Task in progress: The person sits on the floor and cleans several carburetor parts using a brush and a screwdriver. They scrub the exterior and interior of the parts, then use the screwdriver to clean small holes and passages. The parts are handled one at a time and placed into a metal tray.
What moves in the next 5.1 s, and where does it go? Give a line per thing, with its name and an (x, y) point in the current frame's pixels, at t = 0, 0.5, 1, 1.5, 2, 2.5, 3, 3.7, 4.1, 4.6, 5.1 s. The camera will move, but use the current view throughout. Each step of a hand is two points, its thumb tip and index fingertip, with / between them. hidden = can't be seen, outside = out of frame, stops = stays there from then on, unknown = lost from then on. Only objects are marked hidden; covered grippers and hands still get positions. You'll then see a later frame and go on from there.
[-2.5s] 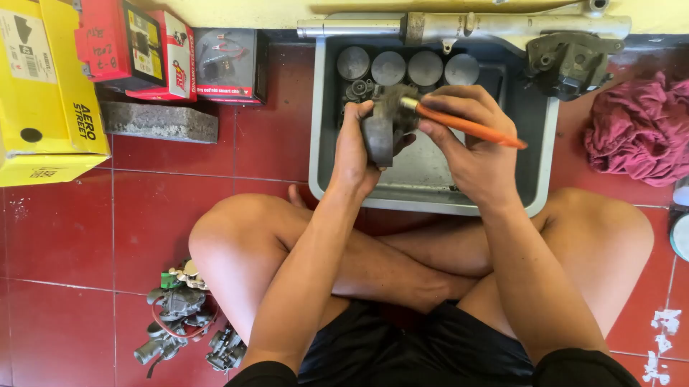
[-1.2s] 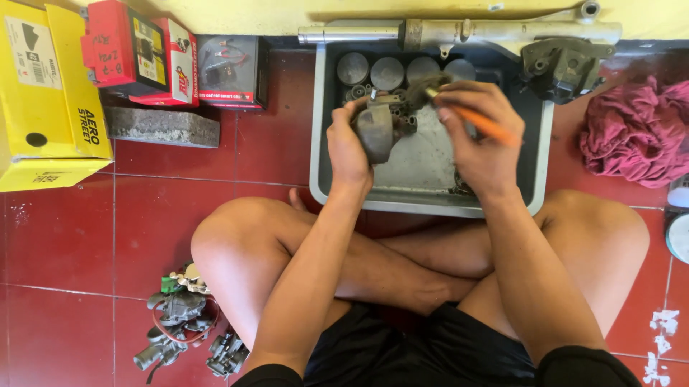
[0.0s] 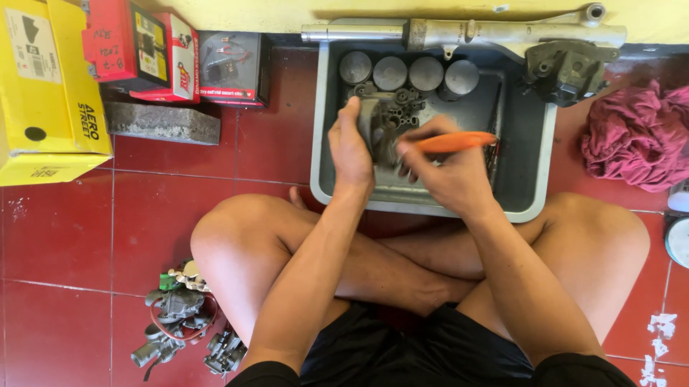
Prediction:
orange-handled brush: (436, 144) (463, 128) (454, 141) (482, 151) (493, 140) (482, 116) (486, 121) (485, 121) (482, 124) (483, 124) (438, 194)
dark carburetor float bowl: (379, 129) (380, 126) (400, 140) (449, 126) (476, 124) (485, 99) (485, 95) (490, 90) stops
left hand: (357, 97)/(372, 108) (346, 87)/(390, 101) (408, 100)/(389, 108) (425, 103)/(426, 96) (468, 133)/(463, 136) (469, 153)/(470, 134) (456, 156)/(456, 130) (455, 153)/(447, 126) (455, 153)/(441, 126) (456, 149)/(432, 124) (402, 149)/(405, 128)
right hand: (400, 146)/(408, 141) (436, 122)/(430, 104) (422, 136)/(422, 122) (441, 141)/(458, 125) (466, 146)/(491, 138) (478, 132)/(496, 111) (476, 136)/(486, 113) (472, 137)/(483, 120) (469, 138)/(482, 120) (471, 140)/(486, 121) (401, 172)/(397, 170)

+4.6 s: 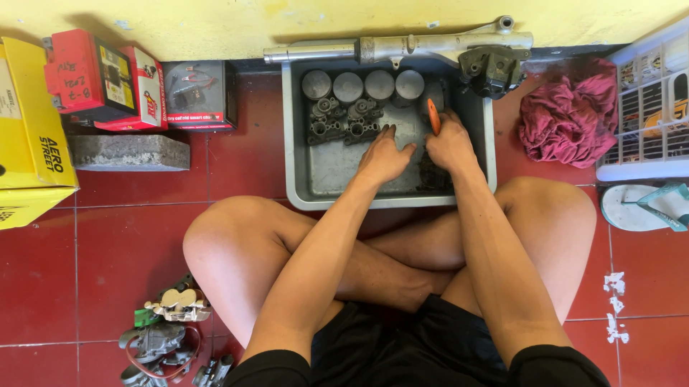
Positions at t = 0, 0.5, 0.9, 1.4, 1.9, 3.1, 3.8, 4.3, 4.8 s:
orange-handled brush: (434, 123) (403, 174) outside outside outside (468, 70) (417, 117) (431, 104) (407, 124)
silver carburetor body: (140, 377) (140, 377) (140, 377) (140, 377) outside (372, 91) (355, 108) (353, 103) (349, 100)
left hand: (414, 144)/(391, 127) (366, 140)/(366, 124) outside outside outside (386, 94)/(365, 77) (366, 88)/(360, 91) (363, 86)/(356, 87) (367, 87)/(352, 83)
right hand: (427, 138)/(436, 121) (368, 160)/(365, 159) outside outside outside (460, 67)/(465, 61) (401, 113)/(395, 112) (433, 88)/(429, 102) (391, 122)/(387, 121)

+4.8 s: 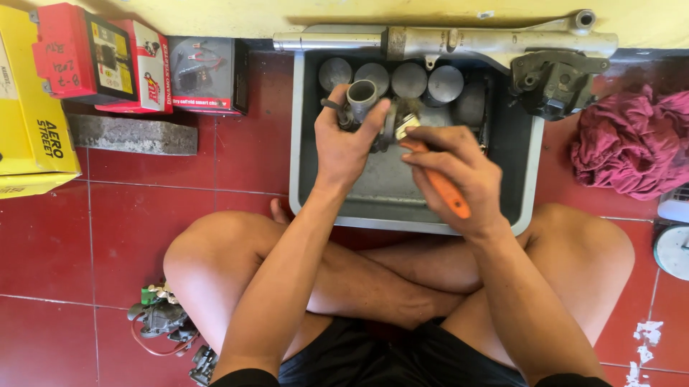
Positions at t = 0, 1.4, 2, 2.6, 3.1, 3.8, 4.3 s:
orange-handled brush: (427, 164) (475, 143) (447, 144) (442, 148) (476, 140) (493, 146) (501, 142)
silver carburetor body: (366, 112) (376, 128) (297, 143) (265, 149) (297, 155) (338, 155) (335, 150)
left hand: (387, 103)/(371, 96) (349, 94)/(378, 108) (293, 135)/(316, 121) (224, 150)/(270, 118) (255, 151)/(289, 129) (298, 147)/(342, 130) (301, 148)/(339, 130)
right hand: (409, 157)/(403, 160) (481, 162)/(482, 154) (450, 141)/(462, 151) (442, 148)/(458, 157) (470, 136)/(488, 164) (481, 141)/(491, 178) (490, 140)/(494, 162)

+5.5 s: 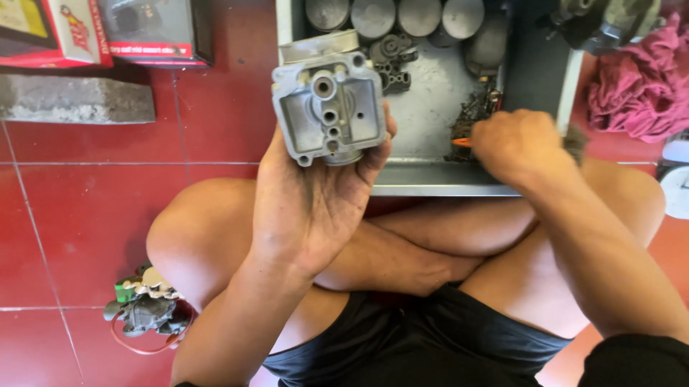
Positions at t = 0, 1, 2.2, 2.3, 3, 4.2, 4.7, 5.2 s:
orange-handled brush: (515, 143) (441, 143) (437, 153) stops
silver carburetor body: (328, 102) (340, 100) (340, 105) (345, 106) (352, 116) (341, 101) (327, 98) (318, 91)
black-handled screwdriver: (480, 124) (480, 124) hidden hidden hidden hidden hidden (479, 188)
left hand: (300, 96)/(358, 81) (317, 89)/(370, 84) (310, 101)/(354, 85) (313, 105)/(358, 82) (312, 111)/(357, 93) (305, 97)/(358, 80) (286, 92)/(346, 78) (284, 90)/(344, 72)
right hand: (492, 139)/(489, 149) (452, 167)/(439, 151) (483, 125)/(487, 135) (484, 125)/(489, 135) (482, 126)/(495, 120) (486, 115)/(491, 100) (481, 124)/(503, 110) (497, 177)/(506, 168)

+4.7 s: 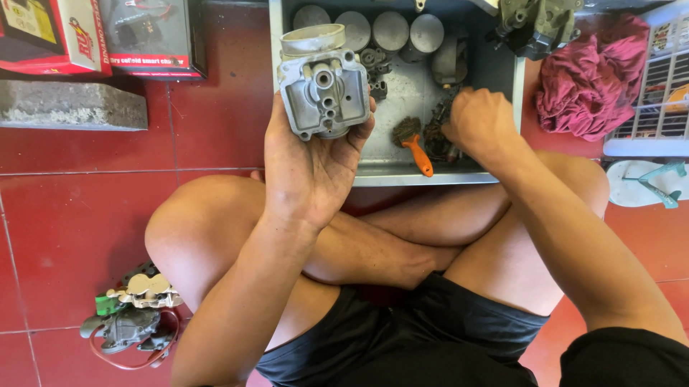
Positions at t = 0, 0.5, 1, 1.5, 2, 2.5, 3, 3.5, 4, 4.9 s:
orange-handled brush: (415, 146) (415, 146) (415, 146) (411, 141) (408, 135) (404, 128) (384, 128) (363, 164) stops
silver carburetor body: (323, 85) (315, 80) (306, 70) (306, 69) (306, 69) (310, 70) (309, 73) (304, 75) (341, 90) (341, 90)
black-handled screwdriver: hidden (453, 142) (369, 134) (364, 146) (385, 149) stops
thin red-handled screwdriver: hidden hidden (356, 145) (372, 155) stops
left hand: (289, 78)/(338, 68) (287, 78)/(337, 64) (277, 68)/(316, 55) (278, 71)/(317, 55) (276, 67)/(316, 53) (281, 69)/(319, 53) (281, 72)/(311, 55) (278, 76)/(313, 58) (315, 83)/(367, 79) (310, 86)/(363, 80)
right hand: (451, 127)/(469, 115) (468, 158)/(475, 151) (400, 137)/(383, 150) (367, 155)/(358, 126) (411, 162)/(410, 128) (418, 131)/(411, 128) (390, 143)/(385, 134) (380, 118)/(396, 140) (461, 108)/(458, 117) (451, 111)/(452, 118)

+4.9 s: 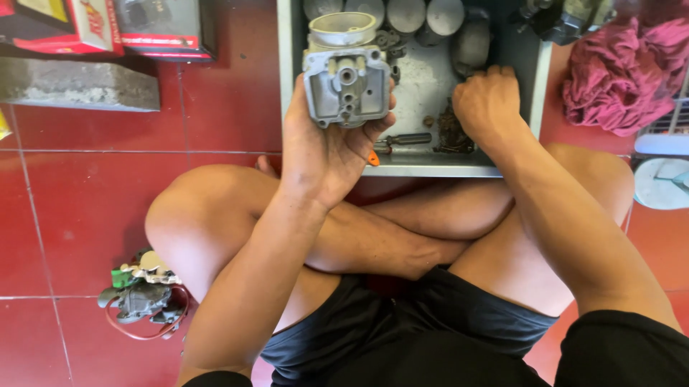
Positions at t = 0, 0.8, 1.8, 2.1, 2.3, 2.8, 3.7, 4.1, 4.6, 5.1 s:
silver carburetor body: (347, 73) (348, 73) (337, 72) (337, 71) (341, 70) (349, 70) (328, 66) (331, 65) (348, 73) (326, 61)
left hand: (313, 68)/(370, 63) (311, 68)/(362, 58) (295, 68)/(359, 58) (291, 67)/(355, 57) (306, 68)/(361, 60) (317, 67)/(367, 59) (288, 77)/(285, 60) (291, 74)/(297, 55) (311, 84)/(299, 63) (288, 65)/(320, 50)
right hand: (470, 98)/(470, 106) (499, 116)/(503, 119) (467, 118)/(470, 124) (499, 116)/(490, 107) (490, 114)/(493, 118) (589, 14)/outside (414, 108)/(434, 109) (410, 109)/(428, 107) (425, 96)/(422, 128) (408, 105)/(432, 107)

